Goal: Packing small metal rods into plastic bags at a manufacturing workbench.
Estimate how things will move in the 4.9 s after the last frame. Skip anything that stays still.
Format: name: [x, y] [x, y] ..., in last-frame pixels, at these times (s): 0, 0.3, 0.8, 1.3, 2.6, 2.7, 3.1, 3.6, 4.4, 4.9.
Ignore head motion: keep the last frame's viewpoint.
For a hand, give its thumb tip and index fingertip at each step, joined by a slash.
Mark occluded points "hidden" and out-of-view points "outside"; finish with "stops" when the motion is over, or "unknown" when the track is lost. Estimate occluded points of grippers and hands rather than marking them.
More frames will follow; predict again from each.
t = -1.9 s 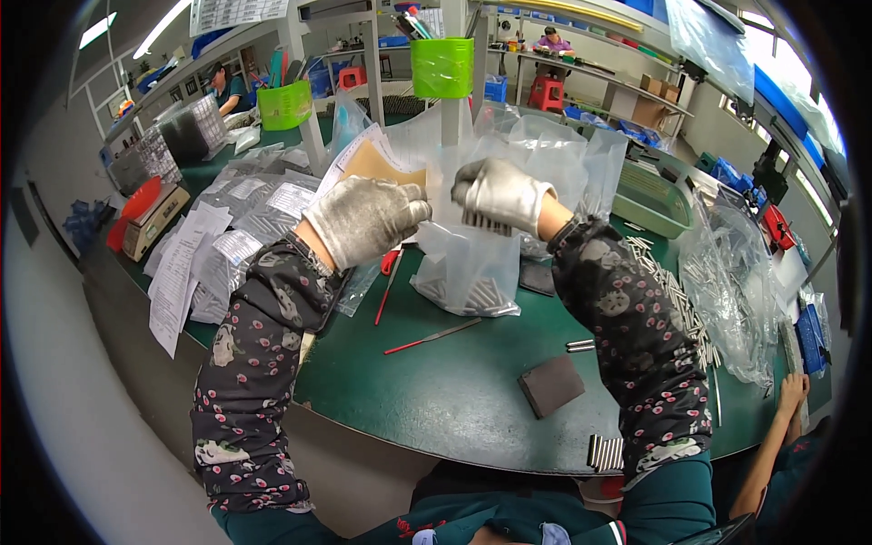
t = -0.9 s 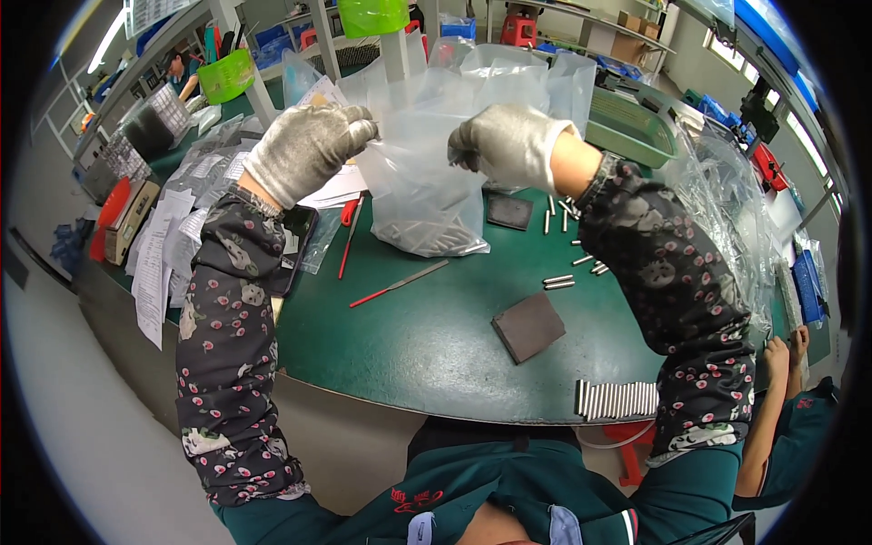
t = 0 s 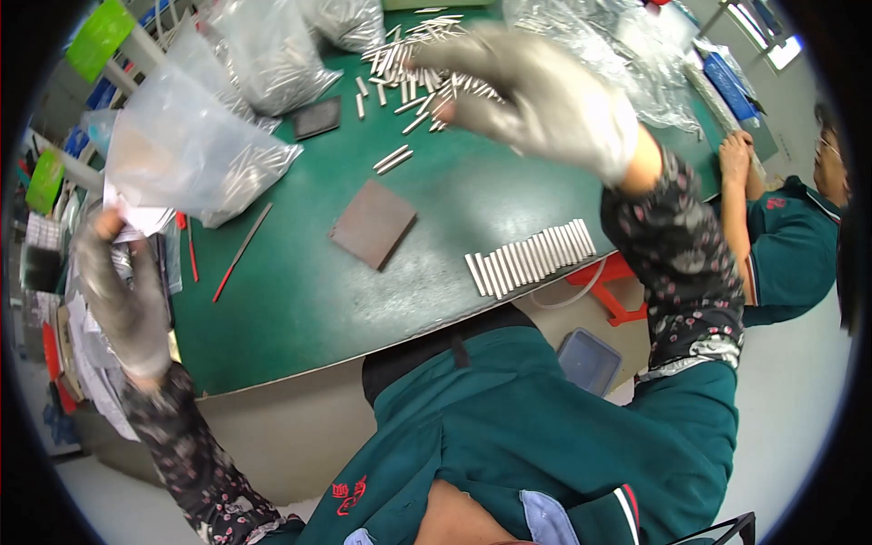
bundle of small metal rods: [530, 258] [530, 258] [510, 272] [507, 276] [393, 265] [391, 262] [385, 247] [447, 285] [447, 245] [423, 231]
left hand: [129, 241]/[109, 205] [439, 338]/[426, 309] [505, 305]/[495, 265] [489, 375]/[483, 349] [423, 282]/[396, 245] [417, 279]/[393, 244] [415, 276]/[391, 234] [491, 313]/[481, 272] [511, 259]/[462, 196] [463, 237]/[447, 204]
right hand: [437, 112]/[411, 56] [582, 239]/[571, 199] [518, 286]/[505, 229] [498, 292]/[493, 272] [444, 259]/[413, 243] [438, 255]/[408, 240] [434, 254]/[416, 226] [421, 326]/[425, 284] [454, 205]/[429, 211] [469, 222]/[439, 224]

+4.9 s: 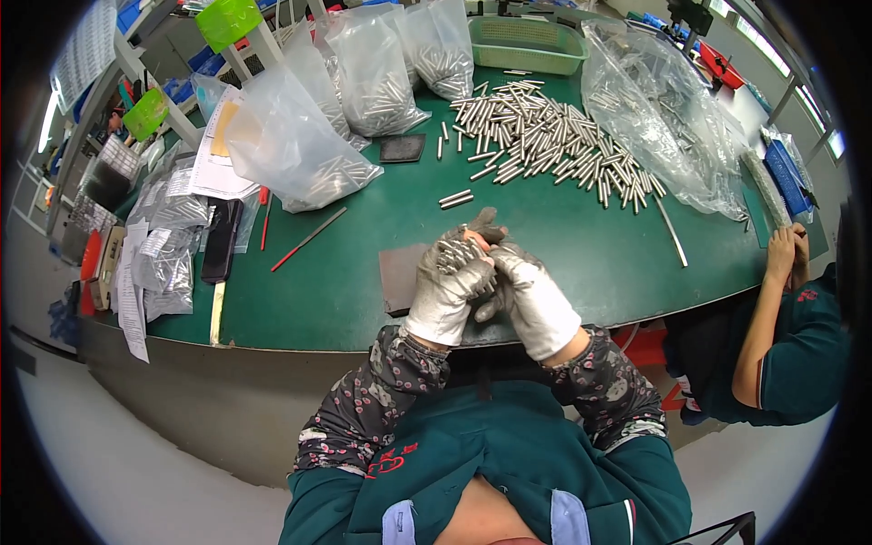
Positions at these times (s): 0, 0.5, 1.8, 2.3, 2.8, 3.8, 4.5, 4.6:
bundle of small metal rods: [458, 256] [515, 278] [492, 291] [485, 301] [498, 282] [491, 277] [514, 264] [509, 264]
left hand: [488, 265]/[481, 235] [527, 294]/[521, 268] [515, 321]/[492, 261] [469, 324]/[460, 301] [461, 321]/[465, 306] [481, 294]/[474, 254] [480, 277]/[476, 261] [488, 279]/[485, 262]
right hand: [495, 253]/[471, 250] [526, 258]/[527, 250] [468, 287]/[485, 276] [464, 285]/[479, 276] [478, 266]/[493, 264] [475, 275]/[480, 265] [500, 255]/[505, 246] [494, 257]/[498, 247]

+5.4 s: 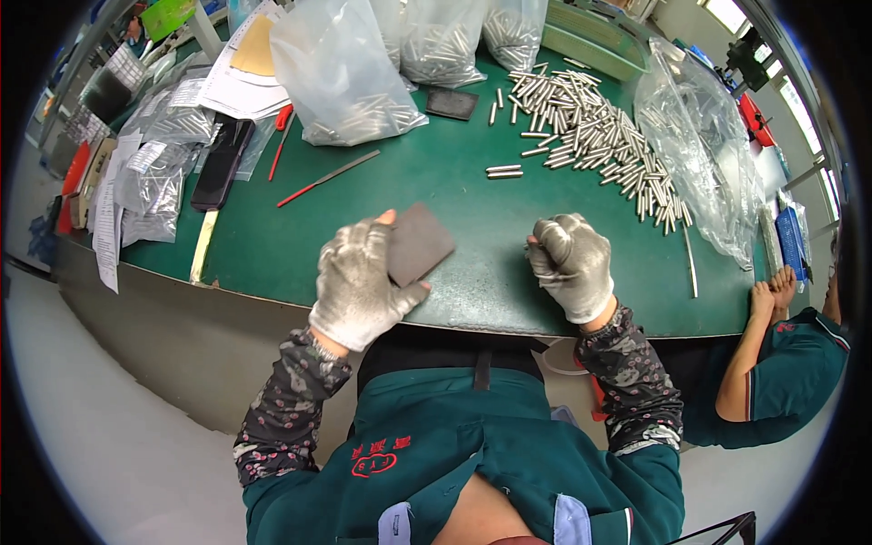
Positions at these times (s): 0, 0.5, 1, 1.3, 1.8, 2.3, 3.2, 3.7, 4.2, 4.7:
bundle of small metal rods: [548, 251] [498, 245] hidden hidden hidden hidden hidden hidden [562, 207] [559, 205]
brown square sanding block: [417, 244] [461, 254] hidden hidden hidden hidden [458, 272] [465, 262] [457, 257] [456, 254]
left hand: [421, 290]/[380, 216] [451, 295]/[437, 215] [459, 295]/[437, 234] [457, 304]/[439, 235] [448, 306]/[434, 237] [452, 303]/[441, 238] [457, 296]/[441, 229] [455, 290]/[440, 227] [444, 294]/[433, 230] [441, 293]/[432, 226]
right hand: [531, 239]/[535, 235] [477, 236]/[481, 230] [441, 262]/[448, 243] [428, 268]/[441, 252] [420, 281]/[431, 263] [421, 278]/[425, 258] [441, 242]/[451, 226] [457, 212]/[470, 208] [566, 174]/[562, 186] [563, 171]/[560, 182]

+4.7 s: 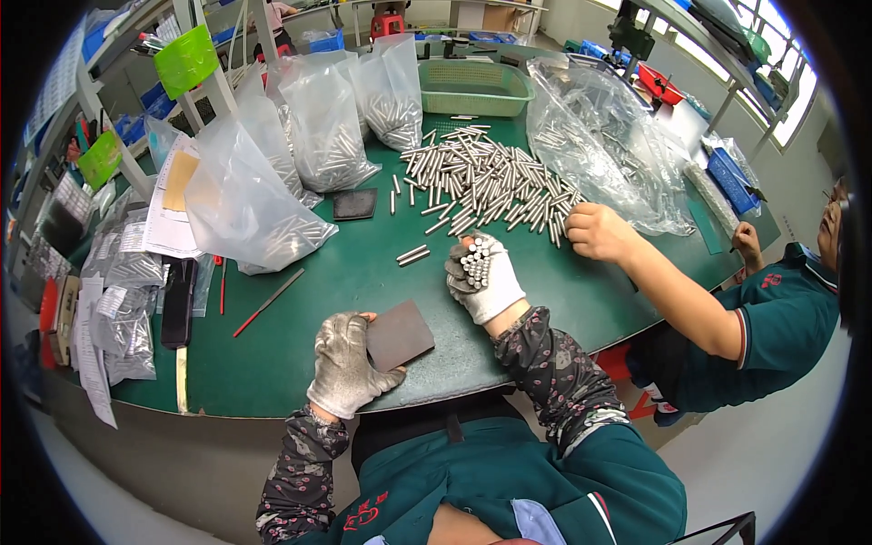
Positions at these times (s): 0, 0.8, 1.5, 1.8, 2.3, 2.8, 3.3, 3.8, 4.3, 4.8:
bundle of small metal rods: [477, 263] [477, 260] [464, 271] [454, 281] [452, 286] [451, 289] [446, 283] [462, 280] stops
single small metal rod: hidden hidden hidden hidden hidden hidden [445, 279] [323, 314] [328, 323] [333, 311]
left hand: [395, 373]/[369, 319] [396, 370]/[368, 321] [411, 323]/[391, 271] [439, 293]/[454, 268] [449, 282]/[462, 265] [452, 282]/[457, 275] [442, 285]/[452, 260] [326, 320]/[320, 312] [333, 328]/[327, 321] [339, 322]/[330, 317]
right hand: [472, 230]/[471, 242] [476, 236]/[473, 244] [462, 240]/[460, 248] [450, 247]/[448, 255] [449, 249]/[443, 252] [446, 252]/[436, 253] [444, 248]/[438, 254] [454, 244]/[449, 255] stops

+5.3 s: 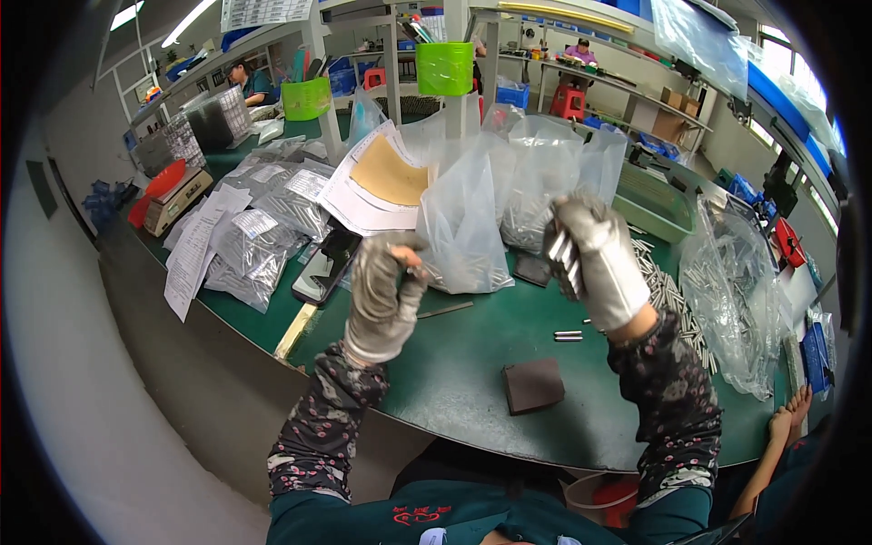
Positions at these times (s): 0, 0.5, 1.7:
translucent plastic bag of metal rods: [461, 229] [461, 232] [482, 232]
bundle of small metal rods: [564, 256] [478, 217] hidden
single small metal rod: [428, 272] hidden [495, 191]
left hand: [427, 269]/[416, 256] [401, 218]/[407, 210] [493, 207]/[495, 182]
right hand: [556, 203]/[547, 225] [443, 191]/[449, 206] [538, 217]/[528, 208]

